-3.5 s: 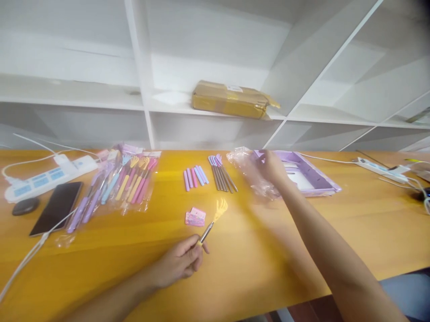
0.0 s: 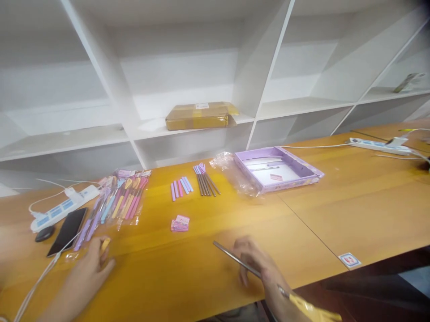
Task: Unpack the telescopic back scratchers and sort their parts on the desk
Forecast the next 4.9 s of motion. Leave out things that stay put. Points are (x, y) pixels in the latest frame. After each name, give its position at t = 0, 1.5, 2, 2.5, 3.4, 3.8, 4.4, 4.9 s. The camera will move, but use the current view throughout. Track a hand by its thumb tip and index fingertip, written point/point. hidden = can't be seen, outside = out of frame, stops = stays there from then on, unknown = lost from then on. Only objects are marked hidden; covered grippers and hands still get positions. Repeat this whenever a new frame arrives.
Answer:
metal scratcher rod with yellow claw: (269, 280) (213, 175) (211, 174) (211, 176) (210, 179) stops
yellow handle grip: (105, 245) (160, 189) (170, 191) (172, 191) (167, 192) stops
metal scratcher rod with yellow claw: hidden hidden hidden hidden hidden hidden (176, 240) (167, 257)
yellow handle grip: hidden hidden hidden hidden hidden hidden (153, 280) (144, 293)
clear plastic wrapper: hidden hidden hidden hidden hidden hidden (166, 256) (157, 274)
pink paper label: hidden hidden hidden hidden hidden hidden (190, 209) (182, 225)
left hand: (109, 254)/(108, 247) (163, 204)/(168, 193) (171, 204)/(174, 195) (171, 204)/(174, 194) (137, 200)/(136, 195) (138, 200)/(135, 198) (175, 243)/(182, 237) (175, 241)/(186, 237)
right hand: (269, 271)/(236, 264) (218, 181)/(215, 176) (218, 182)/(214, 176) (217, 180)/(215, 178) (205, 207)/(205, 214) (204, 213)/(204, 220) (188, 221)/(190, 203) (183, 229)/(182, 215)

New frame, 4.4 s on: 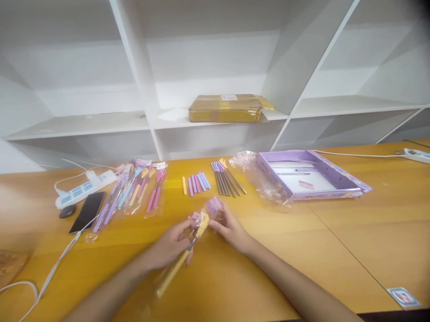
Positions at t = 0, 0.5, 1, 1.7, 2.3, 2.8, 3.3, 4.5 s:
metal scratcher rod with yellow claw: (195, 237) (183, 253) (185, 257) (186, 258) (185, 261) (185, 260) (184, 274) (209, 248)
yellow handle grip: (171, 276) (160, 287) (160, 288) (160, 289) (159, 291) (159, 290) (154, 296) (190, 271)
clear plastic wrapper: (185, 253) (173, 269) (175, 269) (175, 271) (175, 272) (174, 270) (172, 282) (220, 212)
pink paper label: (214, 207) (204, 224) (203, 225) (204, 227) (208, 229) (207, 228) (214, 211) (197, 224)
left hand: (194, 241)/(202, 235) (194, 238)/(203, 235) (197, 246)/(204, 235) (199, 249)/(205, 236) (198, 248)/(204, 237) (197, 249)/(204, 236) (198, 265)/(210, 258) (196, 287)/(197, 291)
right hand: (209, 219)/(211, 200) (202, 227)/(200, 211) (205, 227)/(197, 211) (207, 228)/(197, 215) (215, 214)/(217, 216) (211, 221)/(208, 223) (213, 205)/(215, 214) (223, 212)/(224, 218)

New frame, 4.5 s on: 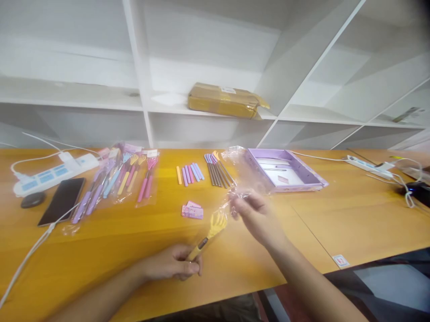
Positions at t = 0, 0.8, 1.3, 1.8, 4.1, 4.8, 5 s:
metal scratcher rod with yellow claw: (209, 234) (213, 230) (211, 225) (215, 229) (268, 287) (237, 254) (242, 303)
yellow handle grip: (191, 257) (194, 248) (194, 244) (191, 237) (202, 301) (212, 261) (216, 315)
clear plastic wrapper: (232, 199) (240, 172) (243, 165) (243, 165) hidden hidden hidden
left hand: (200, 271)/(197, 275) (199, 255)/(192, 268) (195, 243)/(192, 261) (193, 240)/(191, 245) (198, 300)/(188, 308) (211, 268)/(204, 269) (206, 315)/(207, 319)

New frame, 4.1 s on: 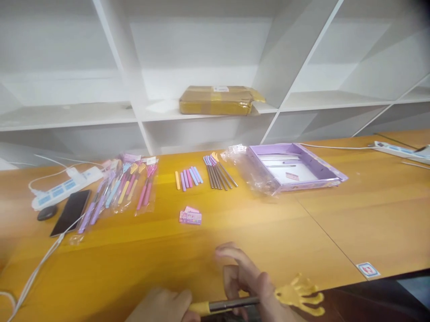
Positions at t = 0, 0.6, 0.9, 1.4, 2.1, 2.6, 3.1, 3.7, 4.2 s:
metal scratcher rod with yellow claw: (262, 300) (228, 262) (237, 316) (258, 264) (284, 198) (232, 165) (224, 168) (222, 168) (219, 166)
yellow handle grip: (198, 309) (202, 269) outside (174, 285) (132, 235) (160, 175) (171, 178) (177, 180) (177, 179)
left hand: (192, 309)/(183, 317) (198, 278)/(195, 278) outside unknown
right hand: (261, 275)/(210, 261) (209, 256)/(223, 285) (214, 301)/outside unknown

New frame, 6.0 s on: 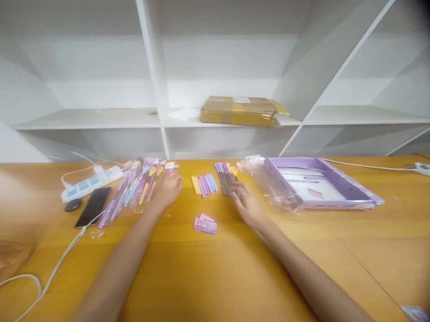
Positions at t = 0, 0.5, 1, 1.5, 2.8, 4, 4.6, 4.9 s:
pink back scratcher: hidden hidden (152, 177) (181, 254) (189, 279) (188, 281) stops
clear plastic wrapper: hidden hidden (152, 178) (185, 251) (188, 274) stops
pink paper label: hidden hidden hidden (223, 228) (205, 230) stops
left hand: (178, 182)/(182, 182) (163, 183)/(163, 177) (155, 174)/(156, 171) (189, 252)/(207, 241) (206, 242)/(207, 238) (207, 244)/(205, 248) stops
right hand: (233, 193)/(229, 191) (232, 205)/(226, 206) (232, 205)/(227, 205) (216, 226)/(211, 212) (210, 231)/(206, 225) (211, 232)/(208, 230) stops

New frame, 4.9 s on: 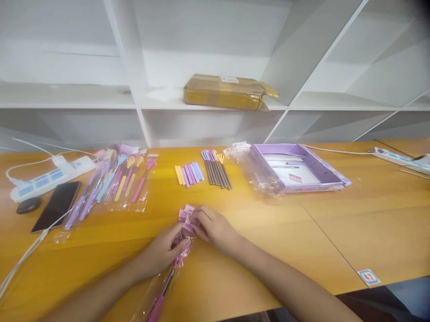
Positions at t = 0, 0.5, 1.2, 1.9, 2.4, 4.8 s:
pink back scratcher: (167, 282) (167, 283) (146, 286) (139, 287) (156, 288) (196, 242)
clear plastic wrapper: (169, 276) (168, 276) (148, 283) (139, 284) (149, 287) (246, 163)
pink paper label: (189, 227) (192, 227) (199, 213) (195, 212) stops
left hand: (190, 239)/(190, 241) (191, 238)/(194, 237) (186, 240)/(186, 240) (182, 239)/(177, 215) (165, 228)/(161, 212) (190, 255)/(190, 264)
right hand: (192, 225)/(191, 222) (197, 219)/(196, 220) (202, 205)/(203, 213) (182, 238)/(181, 218) (144, 278)/(158, 258) unknown

